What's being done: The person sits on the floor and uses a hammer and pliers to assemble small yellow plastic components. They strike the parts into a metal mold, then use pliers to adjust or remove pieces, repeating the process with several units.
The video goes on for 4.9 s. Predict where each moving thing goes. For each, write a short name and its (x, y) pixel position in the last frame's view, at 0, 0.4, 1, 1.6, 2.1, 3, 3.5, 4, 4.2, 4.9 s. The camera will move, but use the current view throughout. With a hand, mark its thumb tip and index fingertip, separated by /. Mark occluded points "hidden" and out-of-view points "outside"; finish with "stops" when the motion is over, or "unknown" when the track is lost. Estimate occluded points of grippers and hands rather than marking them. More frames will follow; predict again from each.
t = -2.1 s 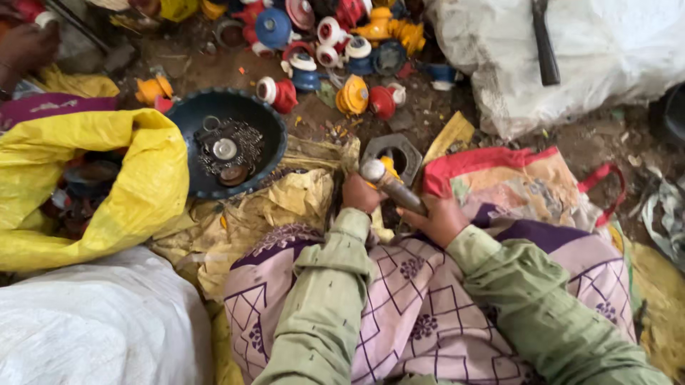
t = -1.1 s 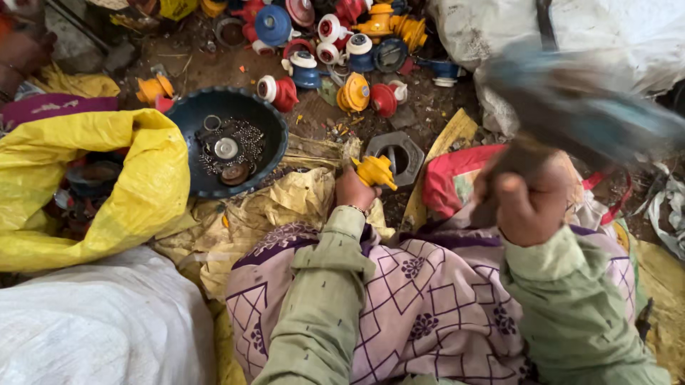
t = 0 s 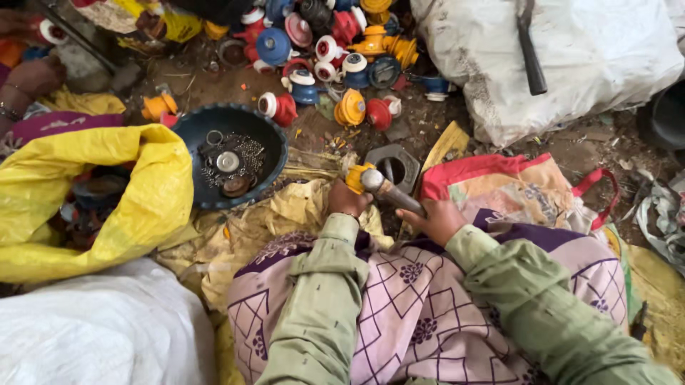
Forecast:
hammer with blue steel head and wooden handle: (393, 194) (463, 152) (470, 163) (462, 159) (461, 166) (456, 161) stops
yellow plastic housing with metal insert: (359, 178) (373, 183) (367, 174) (377, 170) (372, 180) stops
small yellow plastic fragment: hidden hidden hidden hidden hidden hidden hidden (340, 87) (285, 159) hidden
left hand: (373, 193)/(350, 180) (375, 191)/(354, 175) (369, 185)/(349, 167) (383, 183)/(359, 171) (356, 174)/(345, 179) (339, 106)/(334, 109) (361, 51)/(349, 54) (335, 70)/(338, 75) (268, 145)/(278, 146) outside
right hand: (402, 213)/(428, 216) (455, 174)/(459, 193) (459, 189)/(458, 194) (453, 185)/(454, 190) (470, 181)/(489, 179) (432, 197)/(438, 176) (434, 183)/(438, 169) (433, 179)/(436, 170) (435, 186)/(437, 177) (428, 186)/(436, 178)

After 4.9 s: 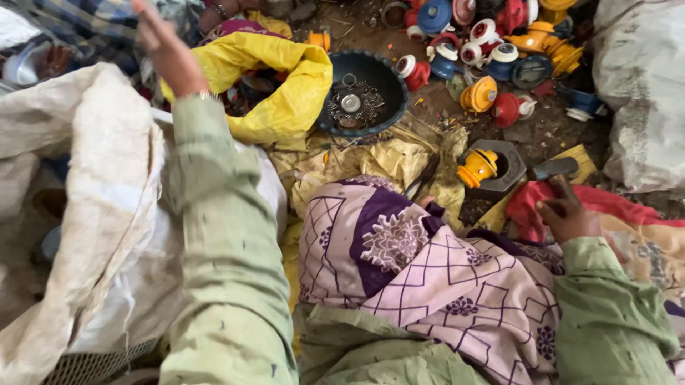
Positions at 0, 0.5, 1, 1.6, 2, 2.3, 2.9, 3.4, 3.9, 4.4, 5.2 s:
hammer with blue steel head and wooden handle: (561, 184) (561, 184) (561, 181) (560, 191) (560, 193) (558, 193) (559, 167) (506, 169) (503, 164) (516, 168) (507, 169)
yellow plastic housing with metal insert: (477, 168) (477, 168) (473, 179) (458, 180) (464, 172) (455, 181) (456, 178) (457, 180) (459, 179) stops
left hand: (143, 16)/outside (462, 149)/(448, 145) (474, 201)/(455, 189) (451, 196)/(443, 170) (458, 195)/(447, 180) (444, 200)/(435, 177) (456, 204)/(447, 189) (457, 202)/(450, 185) (460, 204)/(455, 189) (462, 204)/(453, 192) (464, 199)/(455, 189)
right hand: (537, 210)/(547, 207) (548, 209)/(560, 207) (547, 211)/(562, 209) (550, 222)/(581, 223) (551, 223)/(582, 223) (552, 222)/(580, 222) (551, 191)/(557, 202) (492, 189)/(513, 204) (492, 190)/(510, 201) (501, 194)/(520, 199) (495, 193)/(513, 208)

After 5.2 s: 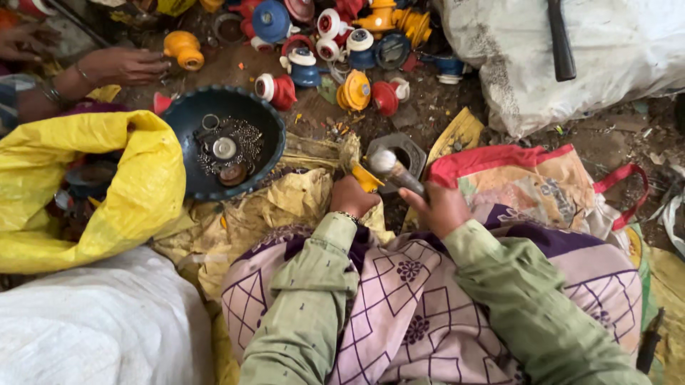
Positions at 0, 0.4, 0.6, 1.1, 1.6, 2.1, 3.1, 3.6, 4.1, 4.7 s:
hammer with blue steel head and wooden handle: (399, 174) (396, 180) (397, 171) (399, 172) (463, 128) (470, 157) (507, 185) stops
yellow plastic housing with metal insert: (365, 178) (363, 179) (365, 181) (367, 176) (370, 178) (360, 188) (354, 195) stops
left hand: (377, 198)/(366, 189) (379, 197)/(367, 190) (381, 195)/(367, 186) (381, 196)/(367, 190) (381, 197)/(368, 191) (364, 209)/(349, 197) (385, 135)/(366, 145) (368, 141)/(355, 150) (301, 114)/(280, 108) (384, 167)/(383, 152)
right hand: (401, 193)/(424, 198) (402, 198)/(424, 198) (398, 187)/(423, 194) (406, 187)/(428, 190) (459, 160)/(469, 161) (471, 160)/(492, 163) (450, 165)/(458, 157) (447, 167)/(454, 160) (444, 167)/(450, 158) (439, 170)/(444, 163)

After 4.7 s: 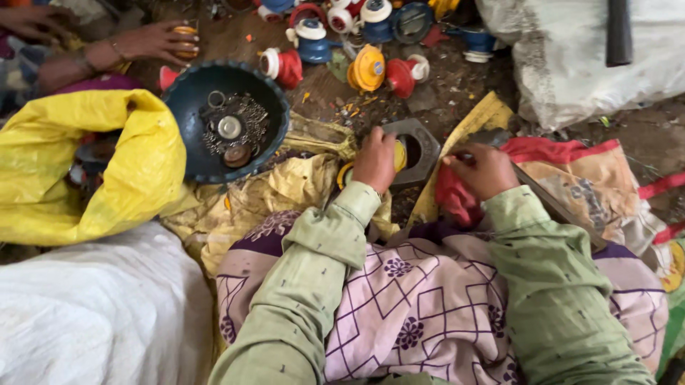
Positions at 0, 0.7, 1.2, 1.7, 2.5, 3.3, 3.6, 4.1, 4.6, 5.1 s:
hammer with blue steel head and wooden handle: (519, 176) (519, 176) (519, 176) (519, 176) (519, 176) (497, 152) (497, 148) (478, 128) (484, 134) (422, 143)
yellow plastic housing with metal insert: (347, 175) (347, 175) (361, 180) (366, 177) (420, 165) (378, 162) (383, 164) (379, 160) stops
round yellow plastic cap: (397, 156) (22, 171) (79, 183) stops
left hand: (389, 153)/(389, 137) (274, 135)/(283, 137) (350, 176)/(338, 169) (356, 170)/(348, 163) (395, 183)/(379, 148) (378, 181)/(355, 153) (385, 192)/(365, 162) (379, 187)/(352, 157) (382, 172)/(349, 151) (382, 179)/(354, 152)
right hand: (447, 162)/(454, 153) (445, 158)/(452, 146) (443, 162)/(449, 152) (421, 178)/(429, 162) (454, 152)/(410, 154) (510, 173)/(523, 157) (512, 168)/(522, 157) (477, 155)/(473, 153) (477, 155)/(470, 157) (418, 171)/(433, 160)

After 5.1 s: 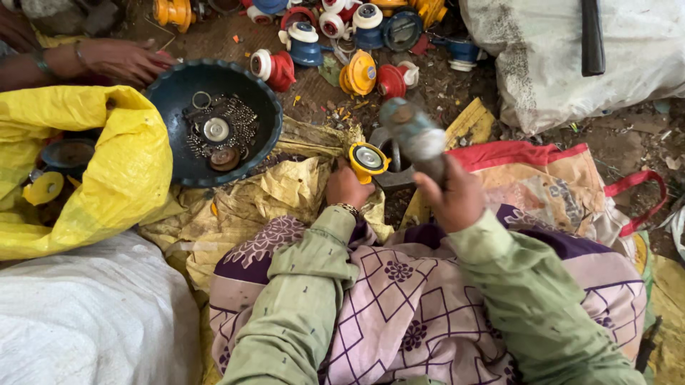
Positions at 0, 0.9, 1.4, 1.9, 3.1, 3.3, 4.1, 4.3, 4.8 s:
hammer with blue steel head and wooden handle: (421, 148) (389, 167) (413, 139) (468, 114) (436, 112) (468, 98) (390, 156) (401, 151) (396, 166)
left hand: (372, 184)/(343, 158) (369, 182)/(359, 173) (378, 189)/(362, 177) (379, 188)/(361, 171) (378, 190)/(366, 171) stops
right hand: (417, 174)/(429, 164) (394, 188)/(409, 181) (409, 169)/(421, 163) (447, 159)/(447, 160) (440, 149)/(441, 171) (440, 143)/(440, 149) (393, 164)/(413, 177) (401, 164)/(418, 185) (399, 175)/(416, 178)

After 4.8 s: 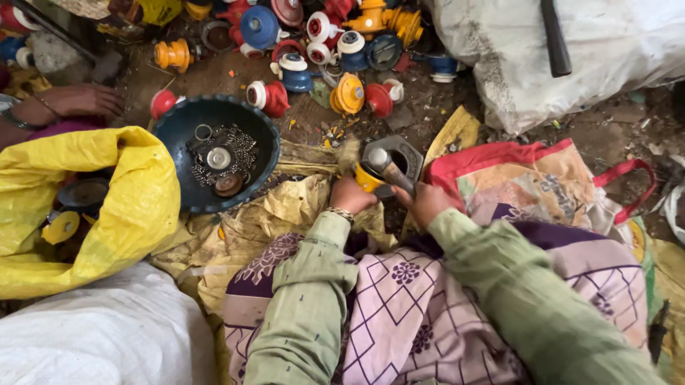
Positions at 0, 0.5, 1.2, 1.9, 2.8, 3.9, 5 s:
hammer with blue steel head and wooden handle: (392, 173) (497, 118) (393, 164) (387, 161) (475, 123) (482, 187) (476, 180)
yellow plastic housing with metal insert: (368, 178) (361, 169) (364, 171) (361, 171) (393, 172) (365, 168) (406, 199)
left hand: (376, 197)/(364, 186) (369, 190)/(360, 183) (370, 195)/(364, 193) (371, 190)/(367, 190) (402, 194)/(394, 188) (370, 185)/(345, 160) (412, 213)/(403, 178)
right hand: (395, 182)/(413, 184) (482, 159)/(465, 159) (396, 181)/(418, 191) (389, 177)/(409, 189) (465, 163)/(461, 172) (478, 174)/(467, 183) (425, 218)/(423, 185)

